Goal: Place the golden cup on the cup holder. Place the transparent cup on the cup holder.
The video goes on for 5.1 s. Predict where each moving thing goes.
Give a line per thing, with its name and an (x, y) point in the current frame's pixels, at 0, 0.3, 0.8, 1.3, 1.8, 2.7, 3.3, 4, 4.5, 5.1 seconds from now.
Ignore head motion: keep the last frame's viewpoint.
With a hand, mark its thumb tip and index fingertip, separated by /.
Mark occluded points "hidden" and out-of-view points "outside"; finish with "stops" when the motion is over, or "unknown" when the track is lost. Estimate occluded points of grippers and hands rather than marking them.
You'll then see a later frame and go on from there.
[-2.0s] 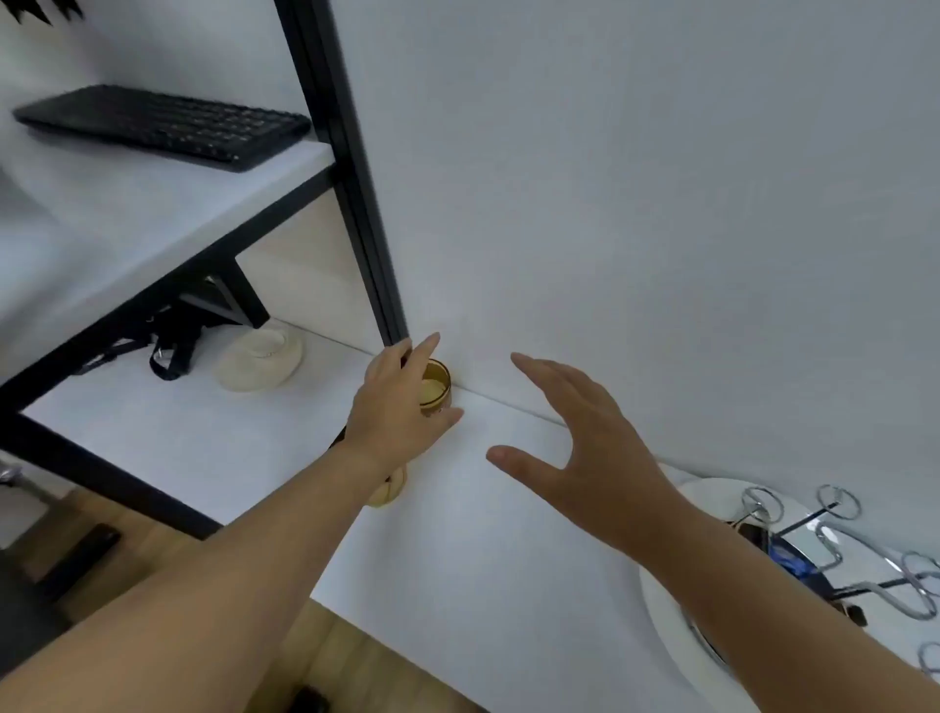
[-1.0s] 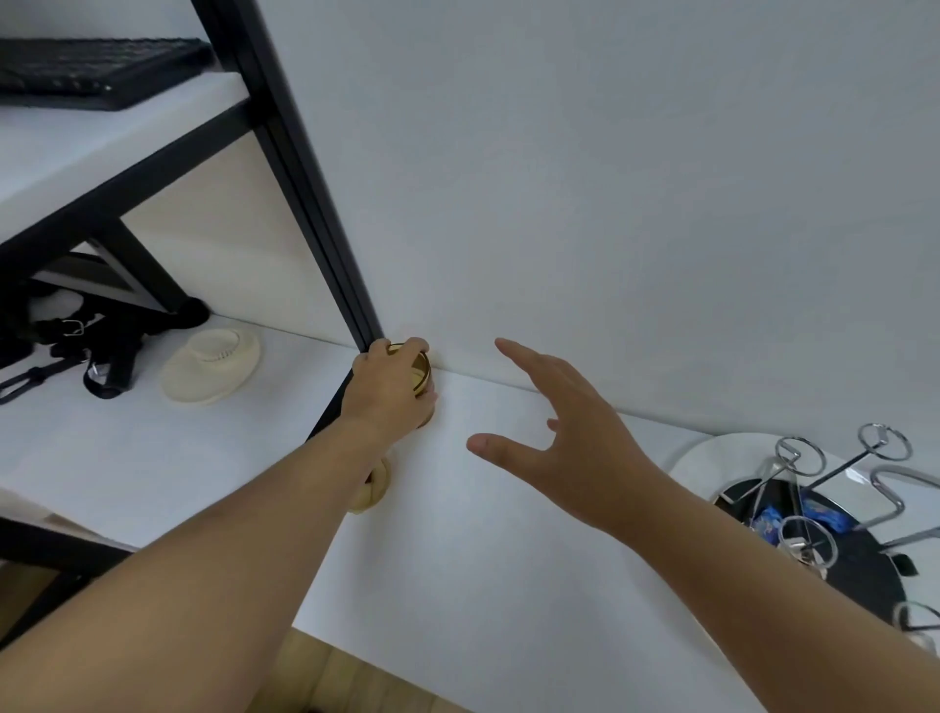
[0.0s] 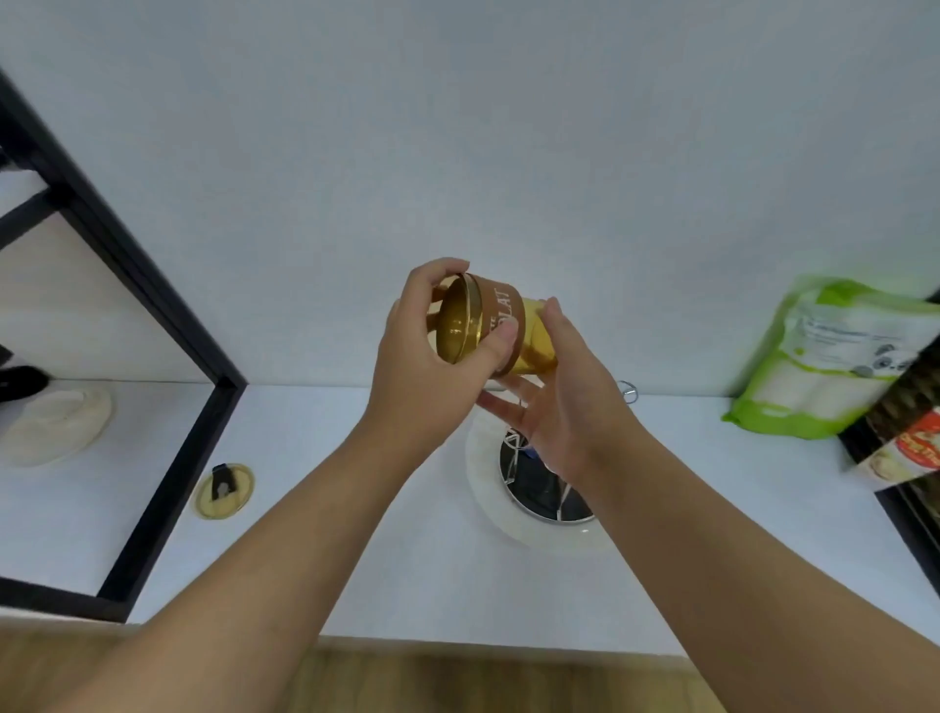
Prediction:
golden cup with brown label: (496, 326) (620, 383) (612, 467) (567, 471) (547, 476) (534, 465) stops
round cup holder with metal prongs: (546, 473) (546, 473) (546, 473) (546, 473) (546, 473) (563, 474) (567, 477) (680, 523) stops
left hand: (511, 324)/(467, 265) (576, 367)/(552, 314) (530, 435)/(525, 413) (526, 443)/(518, 415) (527, 448)/(513, 412) (535, 456)/(532, 418) (528, 453)/(529, 414) (721, 228)/(694, 162) unknown
right hand: (540, 310)/(513, 314) (649, 343)/(640, 327) (596, 456)/(608, 394) (547, 480)/(553, 423) (529, 485)/(535, 432) (569, 486)/(572, 442) (571, 483)/(568, 456) (802, 283)/(812, 178) unknown

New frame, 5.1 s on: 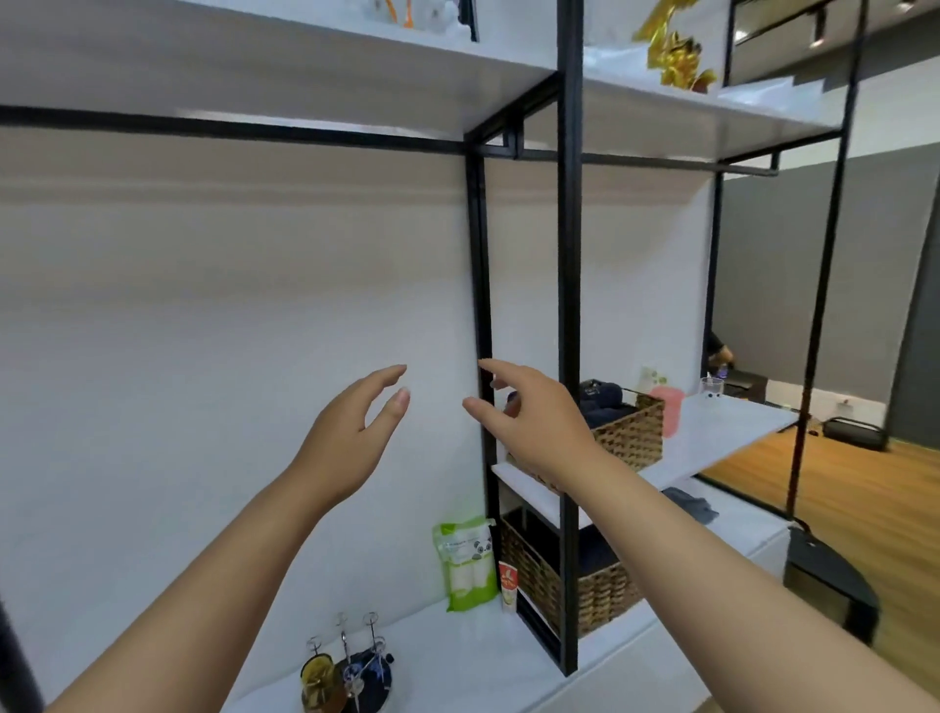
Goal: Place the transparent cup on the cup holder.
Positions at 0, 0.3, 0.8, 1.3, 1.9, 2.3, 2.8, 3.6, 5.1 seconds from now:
transparent cup with panda print: (709, 385) (709, 385) (709, 385) (709, 385) (709, 385) (709, 385) (709, 385) (715, 381) (826, 314)
left hand: (403, 391)/(405, 363) (547, 350)/(541, 326) (738, 334)/(723, 316) (778, 319)/(772, 308) (777, 325)/(767, 311) (778, 342)/(759, 322) (747, 374)/(719, 355) (724, 388)/(705, 374) (833, 308)/(797, 278)
right hand: (469, 395)/(484, 353) (603, 358)/(608, 319) (792, 337)/(789, 311) (833, 323)/(837, 305) (812, 313)/(817, 298) (805, 324)/(806, 309) (778, 344)/(779, 329) (755, 362)/(757, 347) (840, 305)/(796, 304)

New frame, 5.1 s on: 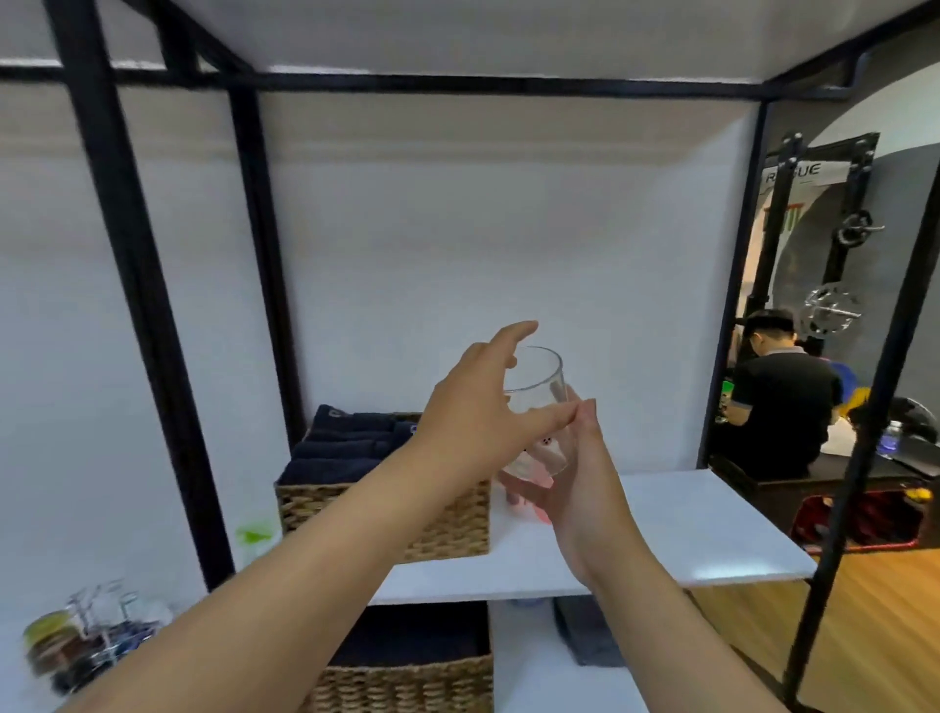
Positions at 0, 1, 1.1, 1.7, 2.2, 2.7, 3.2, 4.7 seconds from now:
golden cup with brown label: (53, 644) (53, 644) (53, 644) (53, 644) (53, 644) (53, 644) (42, 639) (13, 619)
transparent cup with panda print: (536, 412) outside outside outside outside (21, 609) (40, 636) (35, 648)
left hand: (581, 402)/(538, 316) outside outside outside outside (23, 595)/(41, 586) (51, 625)/(66, 610) (55, 615)/(73, 601)
right hand: (586, 398)/(552, 373) outside outside outside outside/(29, 521) (16, 604)/(69, 571) (29, 642)/(73, 599) (8, 675)/(60, 602)

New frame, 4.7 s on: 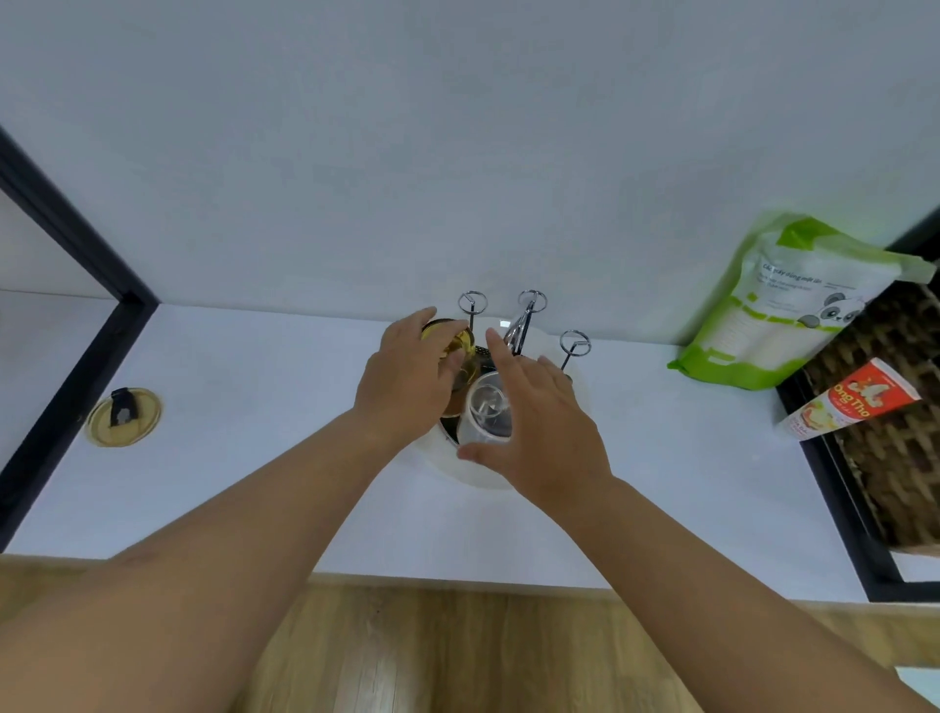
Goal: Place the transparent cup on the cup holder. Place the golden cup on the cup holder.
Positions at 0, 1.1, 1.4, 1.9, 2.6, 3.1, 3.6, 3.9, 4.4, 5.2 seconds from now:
golden cup with brown label: (452, 365) (497, 351) stops
transparent cup with panda print: (489, 413) (487, 409) (479, 408) (475, 411) (466, 407) (470, 408) (457, 398) (453, 396) (463, 401) (463, 401)
round cup holder with metal prongs: (499, 394) (508, 410) (507, 410) (510, 411) (509, 412) (514, 414) (509, 414) (510, 416) (547, 420) (547, 420)
left hand: (455, 345)/(459, 320) (499, 421)/(480, 362) (487, 419)/(471, 360) (481, 413)/(468, 357) (470, 406)/(460, 355) (475, 411)/(468, 357) (465, 407)/(457, 352) (458, 402)/(452, 349) (498, 338)/(487, 271) unknown
right hand: (457, 454)/(494, 330) (549, 407)/(532, 381) (548, 407)/(525, 376) (538, 408)/(527, 364) (539, 406)/(533, 385) (537, 409)/(534, 396) (514, 405)/(512, 406) (511, 404)/(511, 382) (568, 344)/(578, 320) unknown

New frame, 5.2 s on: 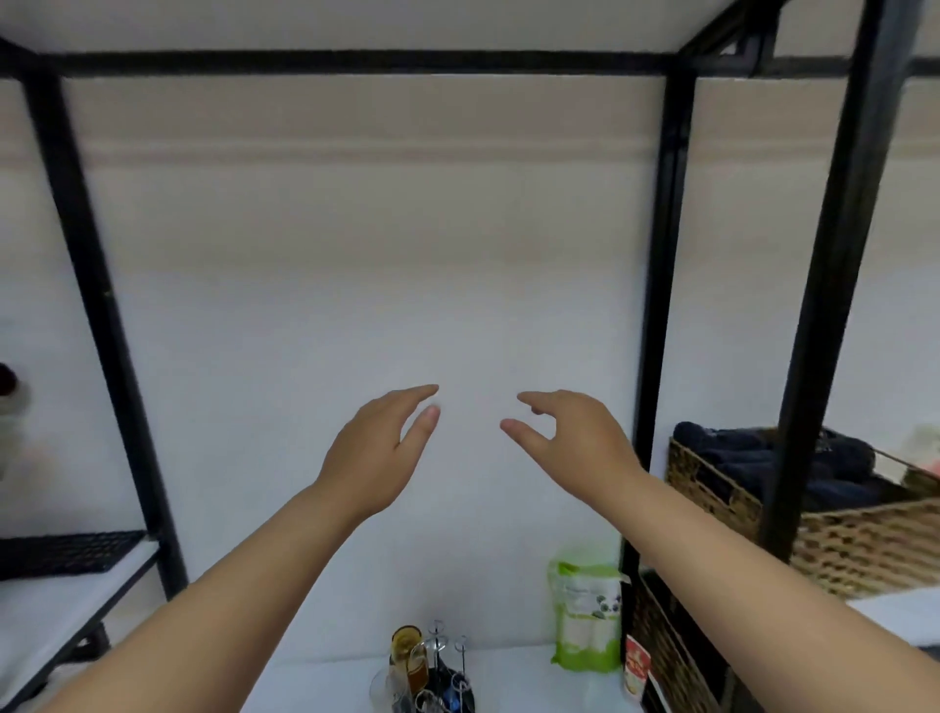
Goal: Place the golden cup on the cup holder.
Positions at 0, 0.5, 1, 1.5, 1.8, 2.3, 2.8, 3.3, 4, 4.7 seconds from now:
left hand: (431, 408)/(436, 387) (482, 380)/(507, 358) outside unknown
right hand: (506, 418)/(519, 389) (632, 406)/(657, 353) unknown

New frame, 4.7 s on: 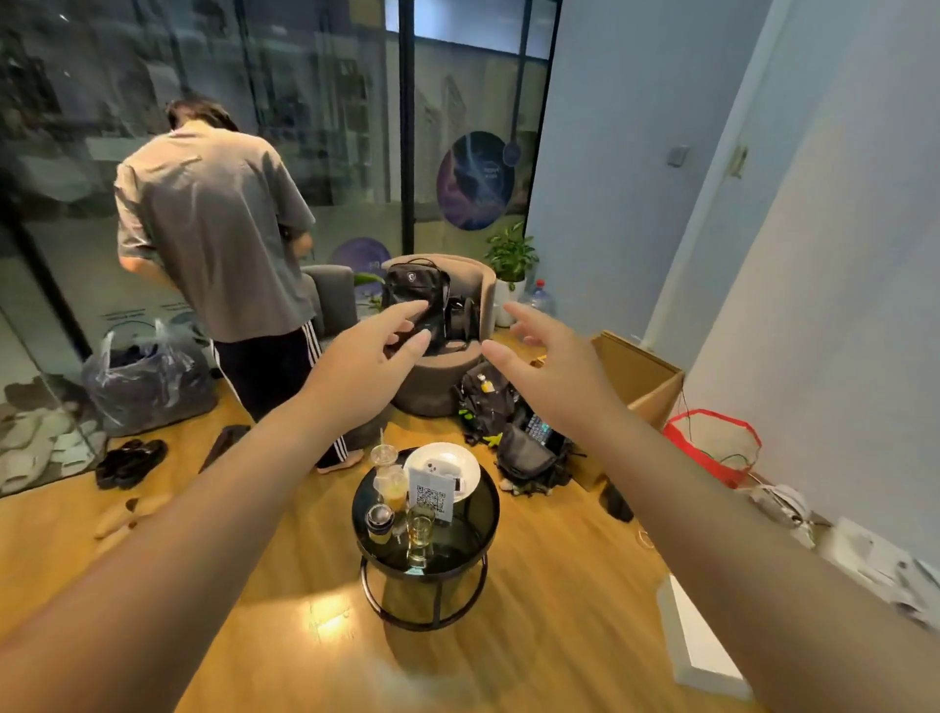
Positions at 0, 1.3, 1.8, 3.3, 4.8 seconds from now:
plain golden glass cup: (420, 532) (420, 532) (420, 532) (427, 405) hidden
left hand: (426, 332)/(426, 299) (444, 501)/(428, 474) (438, 527)/(425, 499) (446, 415)/(433, 380) unknown
right hand: (487, 337)/(507, 294) (448, 487)/(452, 460) (440, 506)/(444, 481) (455, 402)/(454, 396) unknown

